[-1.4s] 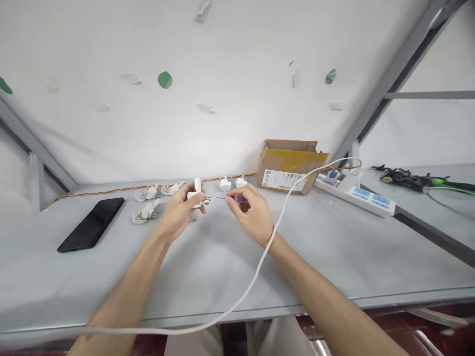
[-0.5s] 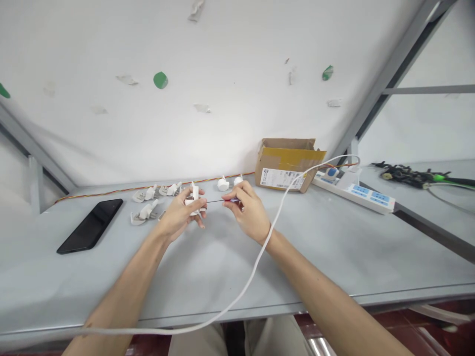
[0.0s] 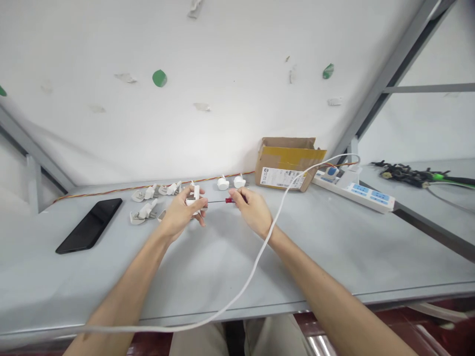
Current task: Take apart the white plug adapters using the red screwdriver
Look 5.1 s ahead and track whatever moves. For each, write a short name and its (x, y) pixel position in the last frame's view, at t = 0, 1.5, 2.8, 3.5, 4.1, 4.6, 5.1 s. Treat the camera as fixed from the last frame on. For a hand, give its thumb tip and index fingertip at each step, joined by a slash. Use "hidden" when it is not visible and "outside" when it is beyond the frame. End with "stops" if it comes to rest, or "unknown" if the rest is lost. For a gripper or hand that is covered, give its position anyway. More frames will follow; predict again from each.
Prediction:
right hand: (232, 188)/(234, 203) (230, 196)/(230, 199) (231, 193)/(233, 197) (232, 192)/(233, 196) (228, 196)/(232, 190) (230, 196)/(230, 195) (235, 190)/(233, 196)

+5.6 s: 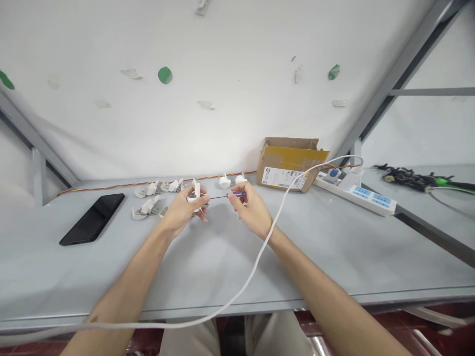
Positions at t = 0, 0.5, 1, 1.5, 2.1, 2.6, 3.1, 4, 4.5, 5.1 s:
red screwdriver: (230, 195) (234, 194) (236, 192) (237, 190) (236, 192) (235, 192) (235, 192) (245, 188) (253, 184) (254, 183)
white plug adapter: (196, 195) (195, 195) (196, 196) (195, 197) (199, 202) (202, 202) (202, 203) (202, 200) (216, 201) (211, 205)
left hand: (212, 197)/(207, 194) (209, 194)/(206, 193) (209, 195)/(205, 194) (199, 186)/(202, 192) (203, 190)/(211, 193) (201, 186)/(215, 194) (200, 185)/(215, 194) (213, 200)/(211, 194) (221, 204)/(216, 201) (215, 194)/(206, 199)
right hand: (231, 193)/(233, 192) (239, 191)/(238, 191) (243, 189)/(242, 189) (244, 188)/(244, 188) (243, 188)/(242, 188) (242, 188)/(242, 189) (242, 189)/(241, 189) (252, 187)/(250, 185) (260, 183)/(258, 182) (262, 182)/(259, 181)

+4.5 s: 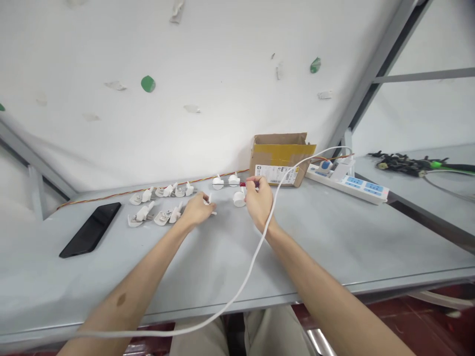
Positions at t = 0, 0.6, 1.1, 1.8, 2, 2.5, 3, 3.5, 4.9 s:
red screwdriver: (243, 184) (244, 183) (244, 183) (241, 185) (240, 185) (248, 176) (248, 178) (229, 187) (218, 200)
white plug adapter: (209, 203) (205, 207) (206, 208) (208, 205) (204, 206) stops
white plug adapter: (217, 183) (217, 183) (217, 183) (217, 183) (217, 183) (217, 183) (218, 176) (181, 191) (182, 202)
left hand: (214, 205)/(210, 203) (209, 196)/(200, 201) (205, 201)/(206, 198) (214, 210)/(210, 203) (211, 210)/(207, 203) (214, 186)/(210, 184) (222, 181)/(218, 176) (180, 190)/(183, 189) (192, 200)/(194, 194)
right hand: (250, 182)/(248, 182) (252, 181)/(249, 180) (251, 181)/(248, 180) (247, 184)/(245, 183) (246, 184)/(245, 183) (255, 176)/(254, 177) (255, 175)/(252, 178) (236, 184)/(235, 185) (221, 200)/(221, 199)

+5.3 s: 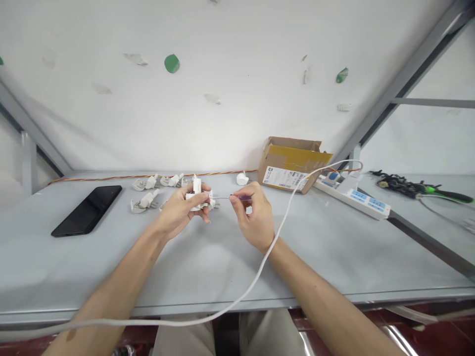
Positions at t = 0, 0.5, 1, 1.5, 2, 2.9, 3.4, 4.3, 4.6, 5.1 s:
red screwdriver: (234, 197) (230, 199) (226, 196) (224, 197) (222, 195) (225, 197) (227, 194) (226, 193) (228, 198) (228, 200)
white plug adapter: (196, 194) (194, 194) (189, 193) (188, 192) (186, 191) (189, 192) (191, 193) (191, 195) (194, 193) (195, 192)
left hand: (210, 193)/(211, 190) (211, 195)/(210, 192) (208, 191)/(205, 188) (205, 191)/(203, 189) (204, 191)/(200, 189) (207, 192)/(201, 193) (208, 193)/(203, 191) (198, 182)/(201, 187) (201, 186)/(203, 185) (198, 190)/(195, 185)
right hand: (233, 197)/(235, 197) (229, 201)/(231, 197) (235, 191)/(234, 196) (230, 198)/(228, 199) (229, 198)/(228, 197) (230, 198)/(229, 202) (233, 196)/(229, 198) (231, 196)/(230, 194) (231, 196)/(229, 195) (225, 200)/(225, 199)

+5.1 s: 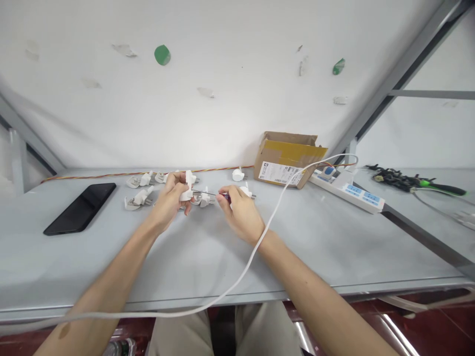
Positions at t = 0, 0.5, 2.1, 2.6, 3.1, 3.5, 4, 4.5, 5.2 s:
red screwdriver: (222, 196) (221, 197) (220, 196) (220, 199) (222, 197) (223, 196) (226, 194) (227, 194) (232, 192)
white plug adapter: (188, 188) (190, 186) (187, 186) (189, 184) (187, 184) (177, 182) (182, 182) (212, 200) (213, 197)
left hand: (190, 186)/(188, 181) (195, 189)/(194, 182) (188, 184)/(188, 180) (197, 188)/(195, 179) (193, 187)/(192, 179) (180, 182)/(179, 181) (186, 182)/(183, 182) (214, 208)/(211, 198) (213, 201)/(213, 191)

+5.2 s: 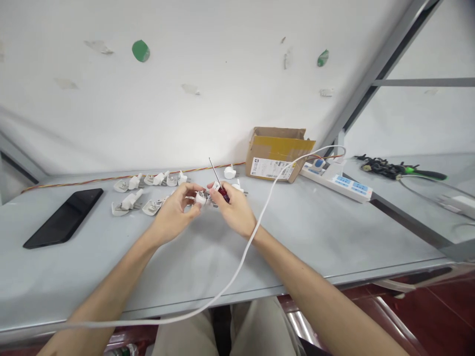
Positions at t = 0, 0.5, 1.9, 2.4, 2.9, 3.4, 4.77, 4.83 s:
red screwdriver: (222, 191) (222, 190) (227, 184) stops
white plug adapter: (203, 198) (202, 197) (184, 186) (187, 191) (192, 196) (198, 203) stops
left hand: (203, 202)/(203, 191) (205, 205)/(203, 191) (185, 188)/(189, 184) (188, 192)/(191, 190) (191, 195)/(198, 196) (198, 197)/(205, 202) (202, 203)/(208, 204) (202, 204)/(208, 204)
right hand: (212, 189)/(207, 190) (212, 188)/(207, 191) (226, 181)/(225, 175) (232, 173)/(231, 179) (241, 169)/(232, 173) (244, 166)/(232, 170) (240, 170)/(230, 174) (241, 169)/(231, 173)

